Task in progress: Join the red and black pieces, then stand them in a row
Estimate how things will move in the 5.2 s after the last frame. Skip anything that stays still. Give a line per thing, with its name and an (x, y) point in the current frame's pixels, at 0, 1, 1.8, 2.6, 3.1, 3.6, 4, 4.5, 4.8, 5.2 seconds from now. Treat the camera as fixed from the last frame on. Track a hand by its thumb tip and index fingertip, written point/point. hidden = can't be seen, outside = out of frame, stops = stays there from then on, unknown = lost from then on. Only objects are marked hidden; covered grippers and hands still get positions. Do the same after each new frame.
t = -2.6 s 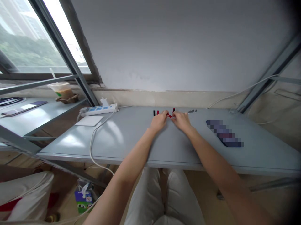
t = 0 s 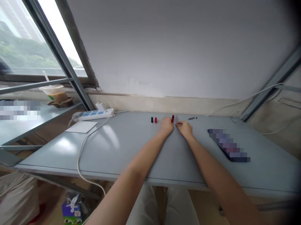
small red cylindrical piece: (156, 120) hidden (164, 125) (165, 126) (164, 125) (165, 126) (169, 125) (171, 123) stops
left hand: (173, 123)/(171, 123) (159, 127)/(156, 114) (161, 123)/(163, 123) (162, 125)/(164, 124) (162, 123)/(164, 126) (166, 127)/(166, 126) (169, 125)/(169, 125) (173, 126)/(171, 125) stops
right hand: (176, 124)/(176, 124) (176, 125)/(178, 124) (173, 123)/(174, 126) (170, 127)/(169, 126) (178, 128)/(176, 127) (176, 127)/(177, 128) stops

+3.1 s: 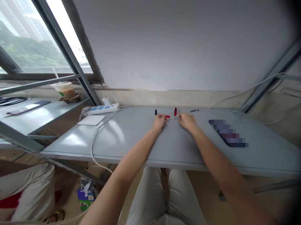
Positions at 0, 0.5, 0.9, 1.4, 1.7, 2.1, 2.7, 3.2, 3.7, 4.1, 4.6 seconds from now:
small red cylindrical piece: (167, 116) (168, 117) (172, 117) (174, 115) stops
small black cylindrical piece: (156, 112) (156, 112) (156, 112) (156, 112) (156, 112) (156, 112) (156, 112) (161, 114) (167, 115) stops
left hand: (165, 115)/(167, 117) (169, 119)/(169, 118) (172, 117)/(172, 117) (175, 118)/(173, 117) (175, 117)/(173, 117) (175, 117)/(173, 117) (166, 118)/(165, 111) (158, 116)/(158, 109) (163, 115)/(165, 112) stops
right hand: (180, 119)/(178, 119) (178, 119)/(179, 119) (178, 119)/(178, 119) (178, 119)/(179, 119) (178, 118)/(179, 118) (178, 118)/(179, 118) (178, 118)/(179, 118) (179, 120)/(180, 121) (172, 115)/(172, 118) (172, 116)/(172, 119) (171, 119)/(172, 117)

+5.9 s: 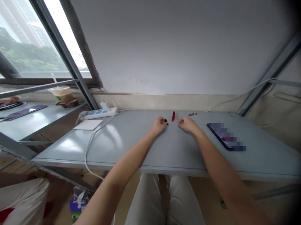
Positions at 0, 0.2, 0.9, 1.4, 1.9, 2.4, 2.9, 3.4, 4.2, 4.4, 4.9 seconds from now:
small black cylindrical piece: (166, 122) (171, 122) (172, 120) (168, 124) (169, 121) (170, 122) (162, 118) (154, 117) (158, 115) stops
left hand: (168, 123)/(166, 122) (173, 125)/(170, 124) (174, 123)/(172, 118) (166, 122)/(166, 122) (167, 121)/(167, 122) (168, 122)/(167, 123) (166, 120)/(165, 124) (156, 119)/(155, 119) (160, 119)/(157, 119) (161, 120)/(156, 117) (171, 122)/(174, 114)
right hand: (179, 125)/(179, 125) (179, 124)/(180, 125) (177, 125)/(178, 125) (178, 124)/(178, 124) (177, 125)/(177, 124) (172, 125)/(172, 121) (168, 123)/(167, 120) (170, 124)/(168, 124) (177, 123)/(179, 122) stops

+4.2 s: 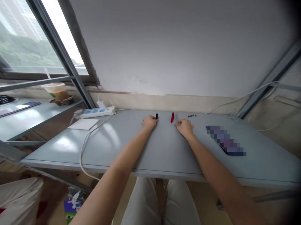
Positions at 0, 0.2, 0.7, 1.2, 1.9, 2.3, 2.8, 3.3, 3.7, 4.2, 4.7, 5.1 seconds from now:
small red cylindrical piece: (172, 120) (172, 120) (172, 120) (170, 121) (167, 122) (168, 123) (168, 122) (168, 122) (168, 121) (163, 119) (160, 117) (160, 116)
left hand: (158, 120)/(156, 120) (159, 121)/(155, 118) (170, 124)/(173, 115) (170, 121)/(170, 122) (164, 123)/(164, 122) (165, 124)/(165, 123) (165, 123)/(166, 123) (166, 124)/(165, 123) (162, 119)/(162, 119) (149, 116)/(150, 117) (151, 116)/(152, 117) (174, 128)/(173, 118)
right hand: (176, 124)/(178, 123) (175, 123)/(178, 123) (175, 123)/(177, 123) (175, 122)/(177, 123) (173, 123)/(172, 122) (174, 124)/(173, 123) (175, 123)/(174, 123) (173, 123)/(171, 122) (169, 125)/(169, 124) (162, 122)/(162, 123) (159, 121)/(161, 122) (175, 125)/(175, 124)

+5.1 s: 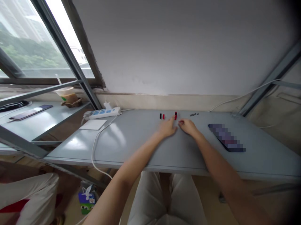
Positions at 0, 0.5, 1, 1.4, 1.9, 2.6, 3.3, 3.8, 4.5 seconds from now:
small red cylindrical piece: (175, 117) (175, 116) (172, 121) (171, 121) (171, 121) (173, 120) (173, 122) (173, 123) (174, 120)
left hand: (177, 127)/(176, 117) (177, 121)/(178, 115) (171, 121)/(170, 122) (168, 122)/(168, 122) (169, 123)/(168, 123) (170, 121)/(170, 121) (171, 122)/(170, 121) (172, 123)/(171, 122) (159, 117)/(159, 118)
right hand: (178, 124)/(178, 123) (179, 126)/(178, 122) (176, 125)/(176, 121) (176, 124)/(177, 121) (180, 118)/(180, 119) (180, 117)/(181, 120) (174, 123)/(173, 122) (175, 126)/(173, 125) (173, 124)/(174, 124)

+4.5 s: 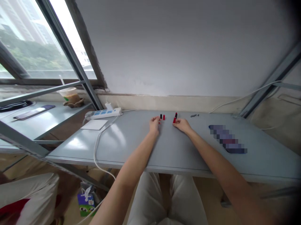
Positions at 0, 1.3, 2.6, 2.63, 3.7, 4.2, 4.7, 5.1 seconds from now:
small red cylindrical piece: (174, 121) (168, 116) stops
small black cylindrical piece: (176, 116) (176, 116) (175, 115) (175, 115) (172, 123) (170, 120) (169, 119) (172, 119)
left hand: (159, 118)/(159, 118) (161, 117)/(161, 117) (176, 122)/(176, 112) (176, 122)/(176, 112) (170, 124)/(169, 123) (167, 120)/(166, 120) (167, 120)/(166, 120) (169, 119)/(168, 119)
right hand: (173, 124)/(174, 125) (171, 122)/(171, 122) (184, 123)/(183, 121) (184, 123)/(183, 122) (179, 124)/(177, 121) (183, 119)/(183, 117) (177, 122)/(177, 122) (181, 123)/(180, 123)

